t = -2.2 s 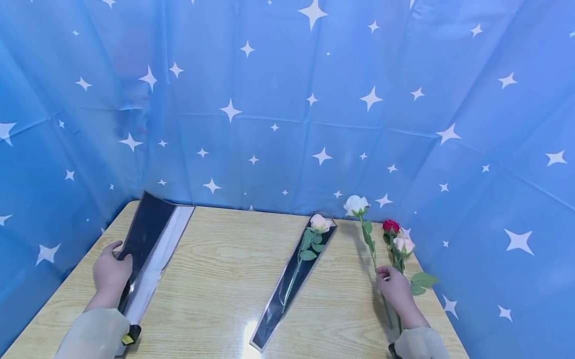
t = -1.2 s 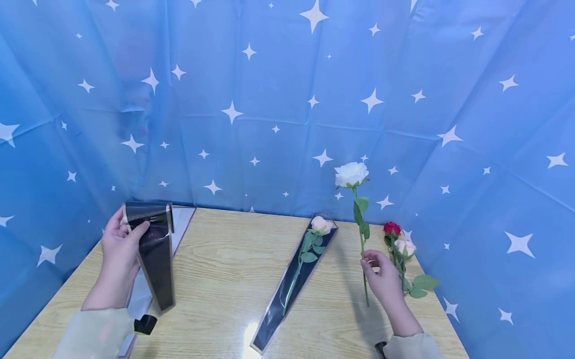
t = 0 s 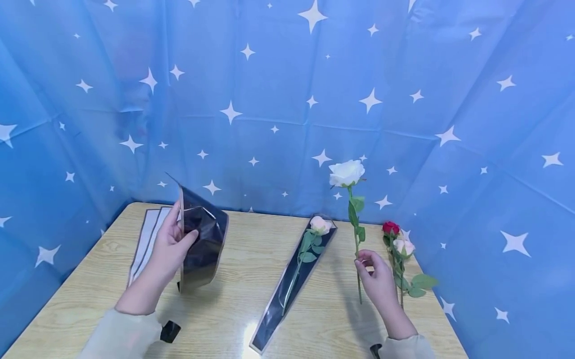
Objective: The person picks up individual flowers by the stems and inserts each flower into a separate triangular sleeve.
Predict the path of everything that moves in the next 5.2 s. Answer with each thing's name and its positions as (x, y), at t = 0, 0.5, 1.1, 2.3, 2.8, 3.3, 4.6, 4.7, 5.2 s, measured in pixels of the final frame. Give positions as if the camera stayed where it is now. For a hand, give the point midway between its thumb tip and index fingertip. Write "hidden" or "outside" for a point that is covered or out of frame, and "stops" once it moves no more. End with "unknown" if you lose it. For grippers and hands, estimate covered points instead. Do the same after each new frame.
black triangular flower sleeve: (202, 242) (207, 242) (224, 244) (248, 258) (253, 259) (256, 261) (267, 258) stops
white rose: (356, 229) (354, 228) (349, 221) (343, 191) (360, 161) (374, 149) (332, 162) (328, 164) (312, 170)
left hand: (197, 212) (208, 215) (227, 230) (250, 238) (256, 245) (262, 248) (269, 245) (269, 246) (273, 248)
right hand: (364, 258) (362, 258) (355, 254) (341, 235) (338, 209) (333, 188) (303, 202) (300, 204) (291, 211)

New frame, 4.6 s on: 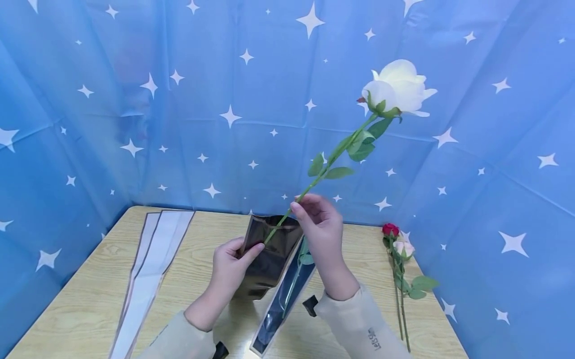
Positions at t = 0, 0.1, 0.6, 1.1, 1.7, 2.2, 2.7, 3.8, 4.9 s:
white rose: (330, 164) (326, 166) (310, 172) (309, 174) (311, 179) (302, 184) (303, 189) (297, 199) (289, 204)
right hand: (302, 204) (299, 206) (290, 212) (293, 209) (302, 203) (294, 211) (304, 203) (299, 207) (292, 213)

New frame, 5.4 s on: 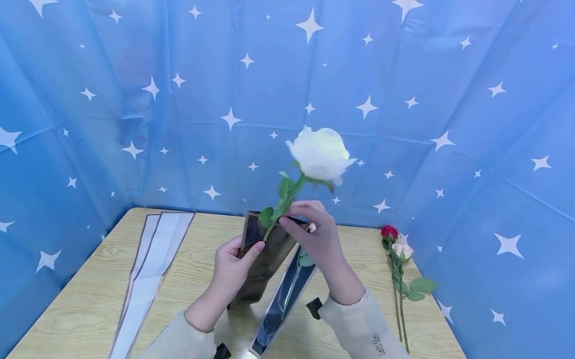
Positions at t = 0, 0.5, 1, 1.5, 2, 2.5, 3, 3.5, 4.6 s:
white rose: (279, 213) (285, 219) (288, 223) (283, 233) (276, 242) (272, 246) (275, 246) (274, 247) (272, 250)
right hand: (291, 218) (327, 189) (328, 185) (312, 195) (300, 202) (294, 209) (296, 209) (299, 203) (292, 210)

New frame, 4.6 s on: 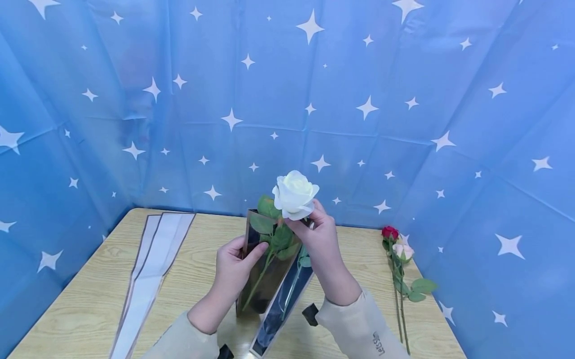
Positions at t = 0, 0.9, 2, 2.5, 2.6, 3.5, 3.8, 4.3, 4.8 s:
white rose: (272, 250) (270, 253) (269, 258) (268, 259) (268, 259) (263, 263) (263, 264) (261, 265) (264, 258)
left hand: (272, 244) (269, 240) (272, 241) (272, 240) (272, 240) (270, 239) (269, 238) (269, 237) (266, 232)
right hand: (293, 211) (316, 206) (294, 207) (293, 212) (292, 213) (288, 217) (286, 219) (284, 224) (283, 217)

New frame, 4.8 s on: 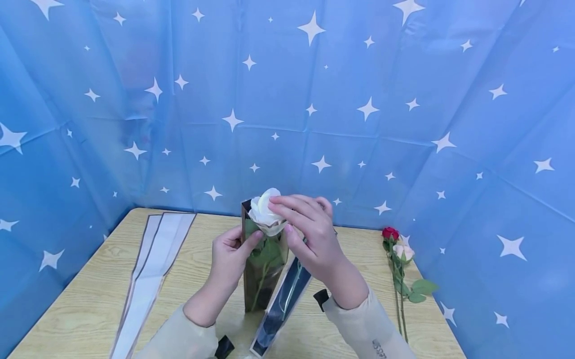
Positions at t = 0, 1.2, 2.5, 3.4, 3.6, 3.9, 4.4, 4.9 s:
black triangular flower sleeve: (262, 263) (258, 253) (262, 246) (271, 254) (271, 256) (278, 254) (285, 255) (274, 257)
white rose: (265, 258) (260, 253) (263, 247) (275, 249) (275, 252) (281, 249) (288, 249) (278, 249)
left hand: (267, 232) (263, 221) (250, 204) (268, 239) (269, 241) (274, 260) (270, 296) (270, 295)
right hand: (284, 217) (282, 219) (292, 225) (314, 200) (317, 199) (326, 197) (334, 201) (320, 219)

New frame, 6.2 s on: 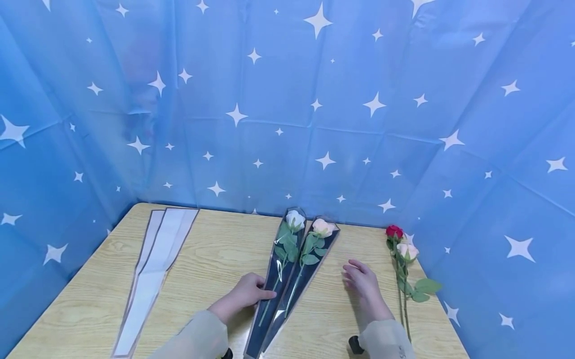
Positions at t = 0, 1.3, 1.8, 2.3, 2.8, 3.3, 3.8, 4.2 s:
white triangular flower sleeve: (155, 270) (155, 270) (156, 267) (157, 266) (157, 268) (156, 266) (158, 266) (172, 254)
pale pink rose: (405, 286) (404, 285) (404, 286) (404, 285) (404, 285) (405, 274) (387, 267) (367, 259)
left hand: (281, 295) (197, 249) (161, 268) (153, 265) (149, 256) (148, 256) (156, 238) (161, 226)
right hand: (356, 264) (413, 303) (411, 304) (412, 306) (414, 304) (414, 291) (395, 282) (375, 275)

